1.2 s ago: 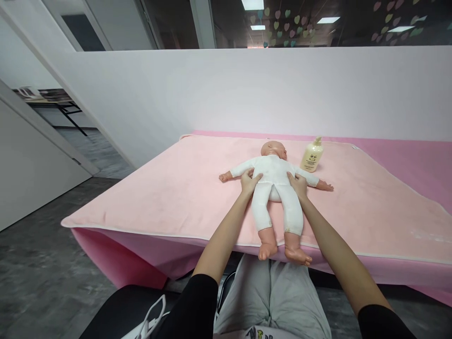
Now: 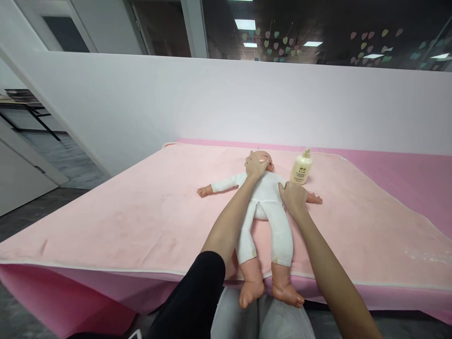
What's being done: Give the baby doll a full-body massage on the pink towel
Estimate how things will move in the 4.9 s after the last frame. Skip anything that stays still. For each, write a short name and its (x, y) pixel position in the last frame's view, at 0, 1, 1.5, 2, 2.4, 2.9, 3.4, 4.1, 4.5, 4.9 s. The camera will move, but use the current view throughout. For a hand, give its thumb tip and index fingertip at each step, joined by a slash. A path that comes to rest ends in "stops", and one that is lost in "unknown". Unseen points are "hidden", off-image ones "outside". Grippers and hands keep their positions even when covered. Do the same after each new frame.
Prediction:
left hand: (269, 161)/(250, 152) (257, 158)/(257, 151) (258, 155)/(255, 150) (252, 157)/(256, 151) (258, 156)/(257, 151) (253, 157)/(256, 151) (252, 157)/(257, 151) (255, 157)/(258, 151) (262, 160)/(260, 154) (262, 172)/(257, 153)
right hand: (281, 183)/(286, 189) (268, 157)/(267, 155) (263, 157)/(263, 152) (268, 159)/(265, 153) (263, 157)/(265, 152) (267, 157)/(265, 152) (266, 158)/(265, 153) (265, 157)/(265, 153) (263, 159)/(264, 153) (260, 170)/(264, 154)

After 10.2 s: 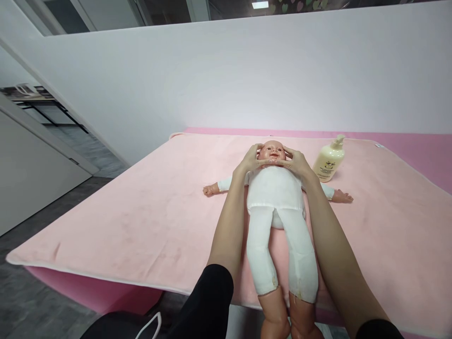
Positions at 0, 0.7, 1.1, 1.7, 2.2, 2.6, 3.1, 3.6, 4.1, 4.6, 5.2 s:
left hand: (274, 161)/(266, 147) (269, 159)/(268, 146) (264, 156)/(265, 149) (308, 132)/(314, 123) (312, 131)/(329, 134) (314, 131)/(329, 135) (309, 136)/(326, 137) (308, 140)/(325, 146) (290, 205)/(296, 193) (272, 188)/(263, 175) (261, 187)/(265, 177)
right hand: (274, 161)/(276, 146) (281, 160)/(279, 147) (285, 159)/(282, 148) (339, 126)/(331, 119) (338, 144)/(330, 133) (340, 142)/(334, 131) (342, 145)/(333, 134) (347, 141)/(359, 113) (341, 130)/(332, 111) (281, 194)/(270, 195) (269, 194)/(267, 181)

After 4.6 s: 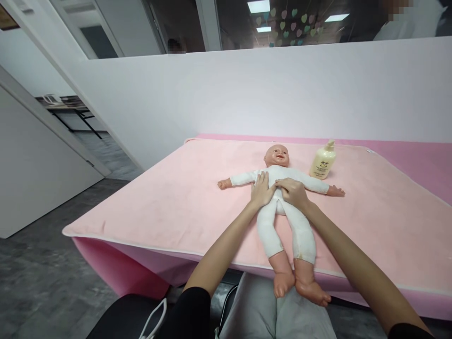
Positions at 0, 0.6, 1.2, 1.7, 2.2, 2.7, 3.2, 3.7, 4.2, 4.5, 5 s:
left hand: (276, 182)/(267, 172) (266, 182)/(269, 174) (291, 201)/(297, 201) (288, 191)/(287, 180) (264, 178)/(267, 171) (271, 187)/(281, 180) (288, 192)/(293, 186) (260, 180)/(265, 173) (273, 187)/(284, 184) (292, 199)/(298, 195) (271, 180)/(270, 171)
right hand: (283, 186)/(274, 187) (273, 187)/(271, 177) (291, 178)/(292, 172) (292, 179)/(291, 172) (276, 192)/(266, 191) (281, 180)/(283, 171) (293, 179)/(290, 171) (272, 192)/(264, 190) (287, 178)/(290, 171) (297, 179)/(293, 173) (279, 192)/(267, 191)

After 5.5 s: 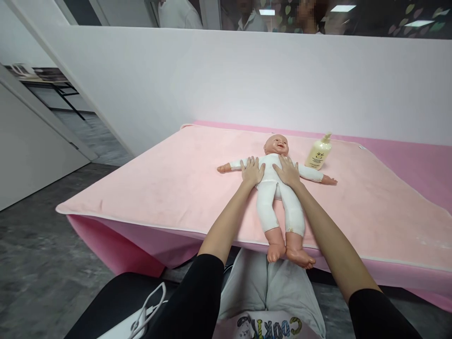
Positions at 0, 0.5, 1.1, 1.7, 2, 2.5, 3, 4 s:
left hand: (264, 164)/(258, 158) (253, 166)/(241, 157) (240, 170)/(235, 160) (230, 169)/(217, 156) (229, 158)/(226, 157) (255, 160)/(237, 147) (258, 165)/(267, 154) (246, 160)/(232, 151)
right hand: (274, 165)/(277, 156) (296, 167)/(299, 168) (312, 170)/(317, 171) (320, 171)/(328, 170) (326, 167)/(333, 167) (300, 164)/(313, 156) (291, 170)/(291, 155) (317, 165)/(336, 163)

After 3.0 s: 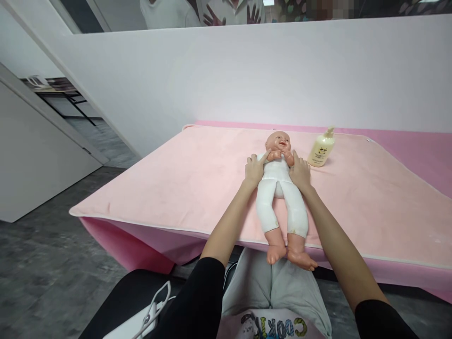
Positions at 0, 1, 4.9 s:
left hand: (259, 163)/(268, 151) (247, 158)/(232, 150) (255, 158)/(252, 147)
right hand: (294, 167)/(293, 151) (320, 160)/(341, 158) (306, 162)/(316, 146)

